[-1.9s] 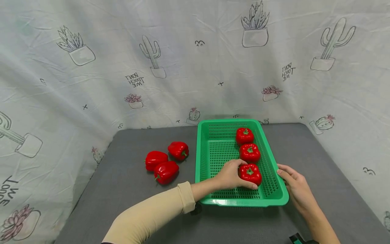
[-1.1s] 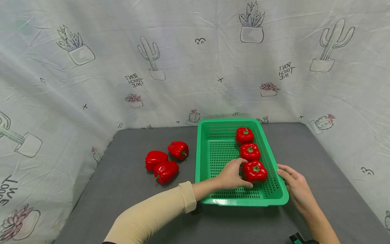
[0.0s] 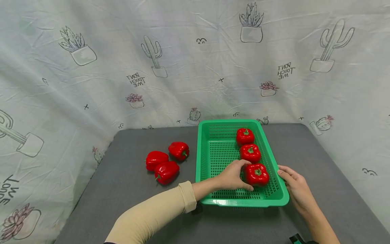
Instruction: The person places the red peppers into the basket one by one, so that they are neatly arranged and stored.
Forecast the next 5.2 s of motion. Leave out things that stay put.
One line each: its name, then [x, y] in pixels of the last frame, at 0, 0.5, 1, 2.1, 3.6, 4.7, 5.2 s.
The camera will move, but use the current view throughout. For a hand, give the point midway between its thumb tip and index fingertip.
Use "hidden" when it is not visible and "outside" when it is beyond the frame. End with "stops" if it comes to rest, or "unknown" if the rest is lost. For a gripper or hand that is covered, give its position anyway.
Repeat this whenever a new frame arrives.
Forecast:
left hand: [252, 177] [252, 176] [253, 177] [188, 159] [151, 173] [155, 173] [159, 174]

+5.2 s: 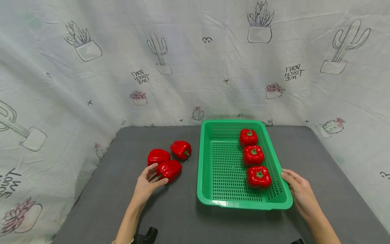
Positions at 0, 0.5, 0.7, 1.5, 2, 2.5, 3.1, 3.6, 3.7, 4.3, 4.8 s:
red bell pepper: [169, 171] [170, 170] [170, 170] [170, 171] [169, 170] [165, 170] [167, 169] [178, 159] [182, 156] [206, 142] [217, 139]
left hand: [160, 173] [163, 175] [163, 175] [163, 172] [160, 169] [156, 169] [158, 168] [171, 158] [175, 154] [201, 138] [215, 135]

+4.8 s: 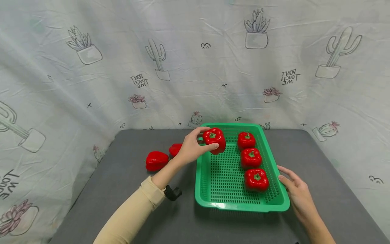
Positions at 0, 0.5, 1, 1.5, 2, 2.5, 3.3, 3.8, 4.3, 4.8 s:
red bell pepper: [215, 141] [219, 140] [227, 139] stops
left hand: [212, 137] [217, 137] [225, 137] [226, 139] [225, 137] [226, 140] [225, 139] [220, 133] [172, 145] [143, 157]

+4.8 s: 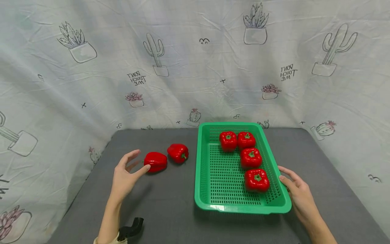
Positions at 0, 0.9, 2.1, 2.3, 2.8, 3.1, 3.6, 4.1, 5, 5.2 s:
red bell pepper: [155, 162] [155, 162] [156, 162] [156, 163] [157, 162] [157, 163] [155, 161] [152, 157] [148, 148] [150, 148]
left hand: [141, 160] [139, 164] [146, 166] [147, 166] [147, 165] [147, 164] [145, 161] [142, 157] [138, 147] [140, 146]

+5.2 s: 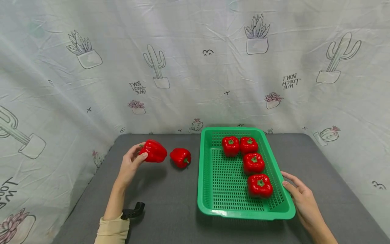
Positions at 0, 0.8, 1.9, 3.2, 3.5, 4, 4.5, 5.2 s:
red bell pepper: [154, 151] [161, 152] [193, 158] [232, 159] stops
left hand: [143, 150] [154, 150] [188, 156] [230, 157] [231, 156] stops

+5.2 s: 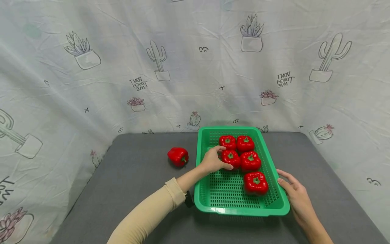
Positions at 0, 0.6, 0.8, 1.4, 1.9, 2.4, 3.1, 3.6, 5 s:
left hand: [229, 158] [229, 158] [229, 158] [219, 145] [191, 137] [174, 147] [172, 154] [177, 156] [180, 155]

